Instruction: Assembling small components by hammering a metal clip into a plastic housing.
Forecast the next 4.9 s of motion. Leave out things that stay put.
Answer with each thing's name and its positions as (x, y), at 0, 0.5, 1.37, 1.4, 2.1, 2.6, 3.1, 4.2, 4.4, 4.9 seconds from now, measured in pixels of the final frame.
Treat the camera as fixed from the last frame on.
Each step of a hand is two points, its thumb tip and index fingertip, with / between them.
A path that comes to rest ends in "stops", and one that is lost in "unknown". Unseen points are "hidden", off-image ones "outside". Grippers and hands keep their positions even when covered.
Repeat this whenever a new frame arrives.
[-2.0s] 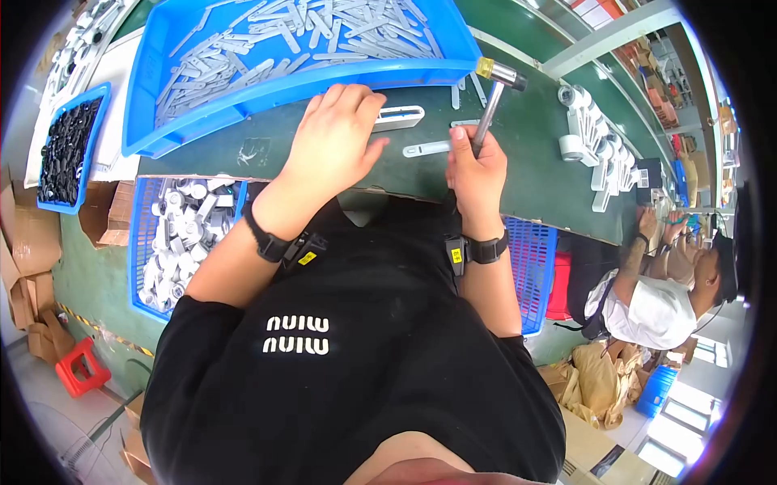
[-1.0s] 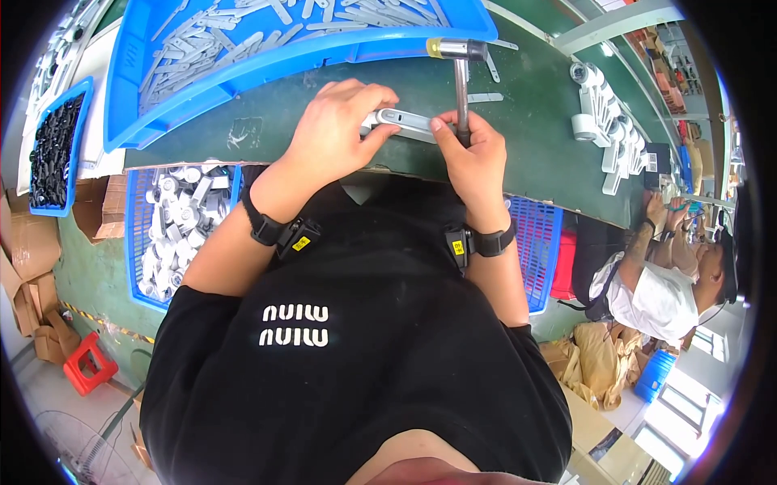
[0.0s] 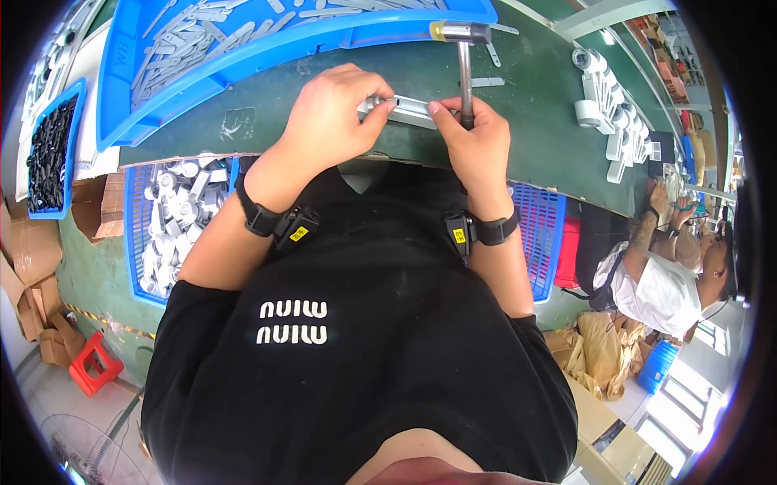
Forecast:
small mallet with yellow and black head: (465, 70) (456, 74) (449, 72) (449, 73) (472, 135) (512, 134) (500, 128) (465, 122) (503, 116) (440, 126)
white plastic housing with round head: (376, 107) (379, 104) (375, 105) (377, 105) (382, 106) (384, 105) (389, 105) (427, 99) (428, 100) (421, 100)
flat grey insert strip: (409, 105) (411, 106) (420, 107) (421, 108) (426, 108) (426, 110) (432, 138) (413, 101) (413, 101) (390, 109)
left hand: (384, 105)/(384, 98) (389, 100)/(387, 94) (407, 115)/(413, 105) (408, 113)/(415, 103) (395, 115)/(407, 111) (404, 113)/(407, 107) (396, 125)/(423, 121) (399, 119)/(402, 104) (400, 119)/(403, 104) (399, 119)/(392, 79)
right hand: (432, 105)/(438, 110) (433, 105)/(438, 106) (428, 107)/(433, 109) (428, 107)/(433, 109) (485, 186)/(484, 144) (494, 181)/(510, 142) (498, 173)/(507, 136) (487, 160)/(494, 120) (494, 168)/(504, 126) (465, 164)/(457, 127)

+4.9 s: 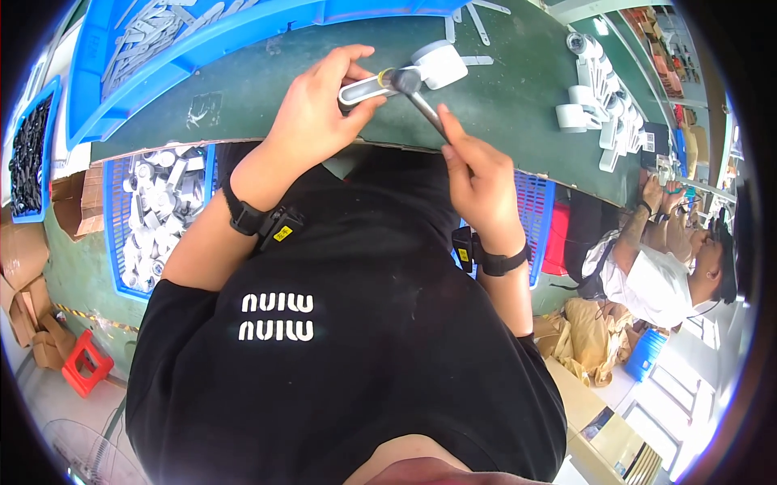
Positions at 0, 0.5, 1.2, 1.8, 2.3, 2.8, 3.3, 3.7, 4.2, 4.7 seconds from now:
small mallet with yellow and black head: (424, 107) (448, 115) (479, 106) (511, 91) (499, 97) (512, 103) (483, 45) (456, 35) (436, 34) (426, 43)
white plastic housing with round head: (403, 79) (405, 87) (407, 86) (336, 77) (357, 80) (357, 80) (376, 76) (355, 85) stops
flat grey insert strip: hidden hidden hidden hidden hidden hidden (414, 86) (392, 76) stops
left hand: (379, 99)/(371, 56) (374, 111)/(356, 52) (363, 108)/(361, 72) (397, 88)/(414, 49) outside outside (382, 100)/(391, 89) (371, 94)/(373, 60) (371, 93)/(365, 73) (375, 91)/(364, 83)
right hand: (451, 148)/(442, 108) (448, 152)/(448, 110) (465, 156)/(473, 110) (499, 128)/(508, 95) (488, 133)/(493, 99) (491, 132)/(497, 101) (447, 72)/(433, 71) (431, 68)/(429, 71) (414, 72)/(416, 78) (410, 78)/(422, 86)

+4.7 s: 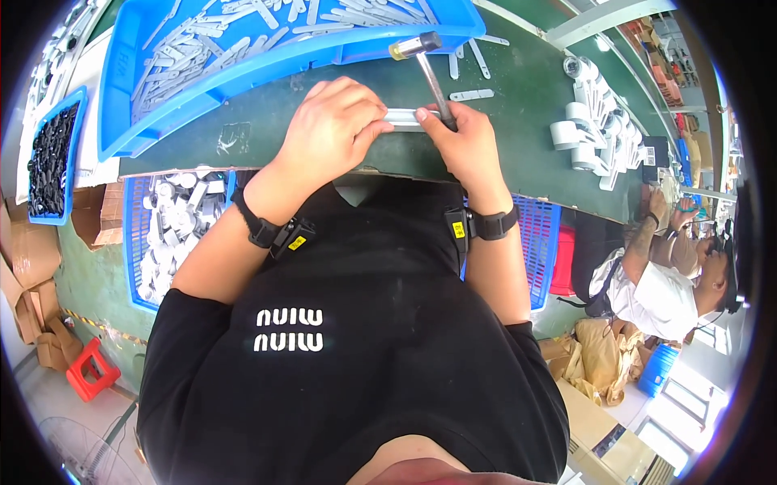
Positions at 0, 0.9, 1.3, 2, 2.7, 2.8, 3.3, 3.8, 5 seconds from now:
small mallet with yellow and black head: (431, 80) (479, 86) (485, 140) (467, 134) (471, 138) (461, 129) (478, 106) (432, 113) (456, 130)
white plastic housing with round head: (370, 120) (378, 113) (376, 114) (376, 113) (386, 103) (386, 101) (393, 103) stops
flat grey insert strip: (399, 115) (414, 115) (414, 117) (413, 117) (366, 111) (370, 104) (374, 102) (372, 104) (365, 110)
left hand: (387, 127)/(377, 120) (400, 129)/(394, 116) (402, 131)/(396, 121) (404, 131)/(395, 118) (359, 117)/(368, 102) (363, 119)/(363, 106) (368, 124)/(367, 110) (367, 123)/(364, 109) (367, 124)/(344, 92)
right hand: (418, 114)/(428, 120) (475, 123)/(471, 97) (487, 183)/(493, 151) (481, 180)/(486, 144) (469, 181)/(478, 142) (465, 175)/(475, 132) (456, 167)/(460, 124) (447, 162)/(443, 118) (444, 171)/(437, 128)

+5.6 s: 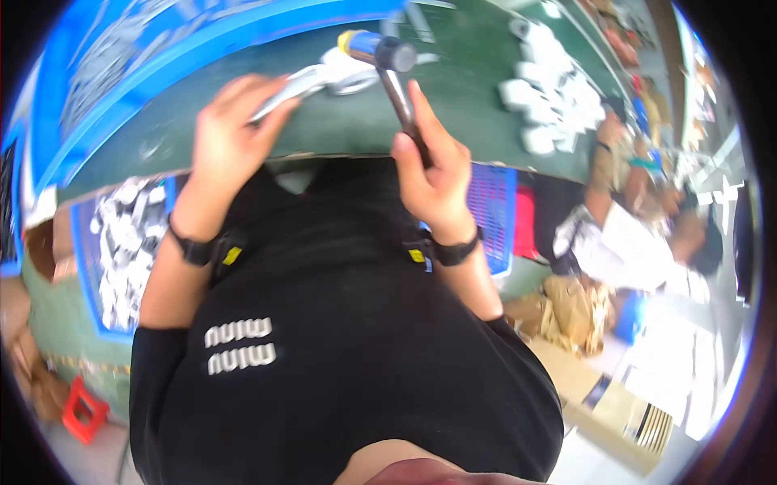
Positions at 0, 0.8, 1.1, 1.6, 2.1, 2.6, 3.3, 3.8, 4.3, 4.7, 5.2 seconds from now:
small mallet with yellow and black head: (396, 92) (411, 106) (402, 83) (395, 67) (403, 61) (413, 77) (364, 130) (383, 66) (361, 71) (351, 66) (431, 45)
white plastic housing with round head: (316, 80) (310, 84) (144, 191) (122, 257) hidden hidden hidden hidden hidden hidden hidden
white plastic housing with round head: hidden (427, 98) (347, 89) (309, 97) (309, 97) (309, 97) (285, 112) (282, 113) (281, 124) (275, 117) (284, 109)
flat grey insert strip: hidden hidden hidden hidden hidden hidden hidden hidden hidden (156, 17) (329, 92)
left hand: (294, 102)/(286, 81) (273, 106)/(271, 86) (107, 202)/(118, 194) (127, 256)/(130, 254) (149, 198)/(155, 200) (177, 165)/(183, 173) (180, 189)/(181, 188) (108, 167)/(111, 170) (148, 66)/(150, 54) (149, 12)/(139, 9) (297, 107)/(289, 88)
right hand: (401, 137)/(413, 86) (411, 137)/(455, 95) (381, 130)/(398, 87) (367, 119)/(355, 95) (373, 108)/(362, 88) (377, 122)/(367, 104) (362, 154)/(339, 122) (361, 120)/(357, 79) (341, 121)/(343, 84) (335, 123)/(344, 88) (374, 85)/(361, 74)

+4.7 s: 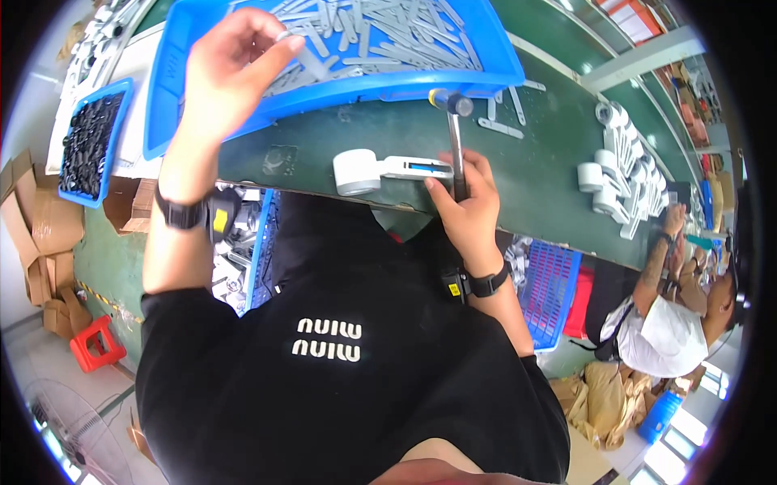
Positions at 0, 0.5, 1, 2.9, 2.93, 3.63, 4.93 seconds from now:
small mallet with yellow and black head: (455, 137) (522, 135) (502, 125) (524, 148) (521, 145) (496, 131) (463, 131)
flat grey insert strip: (305, 56) (437, 161) (429, 161) (448, 162) (446, 161) (428, 170) (438, 170)
left hand: (298, 49)/(289, 41) (410, 168)/(407, 151) (407, 174)/(403, 149) (410, 172)/(408, 142) (411, 173)/(408, 143) (415, 183)/(401, 167) (426, 187)/(427, 173)
right hand: (435, 184)/(447, 155) (473, 162)/(464, 149) (467, 156)/(465, 158) (482, 164)/(479, 167) (480, 163)/(477, 166) (457, 164)/(459, 170) (447, 166)/(447, 165)

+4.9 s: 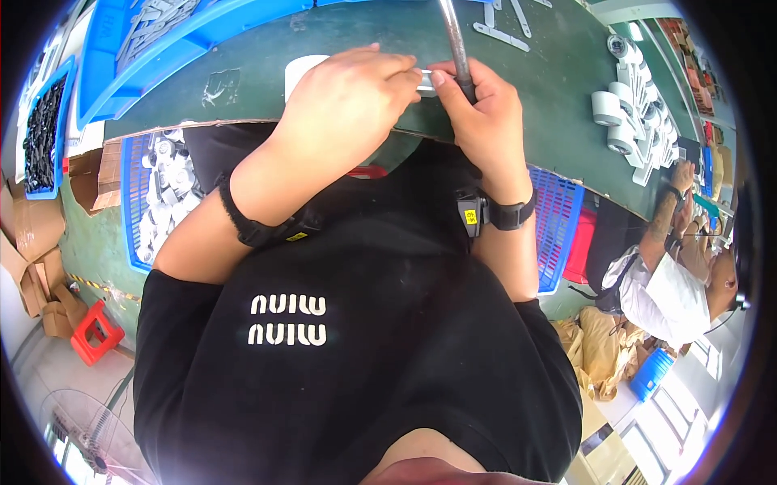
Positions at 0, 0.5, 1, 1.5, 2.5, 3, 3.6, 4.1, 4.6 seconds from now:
small mallet with yellow and black head: (454, 34) (470, 42) (515, 135) (536, 117) (548, 109) (569, 114) (567, 116) (470, 90) (531, 120)
white plastic housing with round head: (362, 80) (368, 80) (369, 81) (369, 79) (433, 67) (435, 67) (435, 67) (423, 70) (430, 69)
flat grey insert strip: (424, 79) (426, 79) (427, 80) (428, 80) (417, 60) (418, 61) (415, 62) (392, 65) (399, 64)
left hand: (409, 99)/(409, 81) (406, 91)/(405, 85) (408, 89)/(405, 84) (396, 90)/(409, 73) (389, 74)/(407, 56) (384, 73)/(405, 60) (393, 73)/(404, 56) (399, 77)/(398, 29) (399, 79)/(393, 27)
right hand: (435, 75)/(435, 75) (456, 86)/(461, 62) (498, 176)/(508, 133) (512, 162)/(530, 121) (529, 153)/(547, 103) (519, 151)/(530, 109) (528, 158)/(541, 117) (489, 136)/(484, 94) (493, 152)/(511, 107)

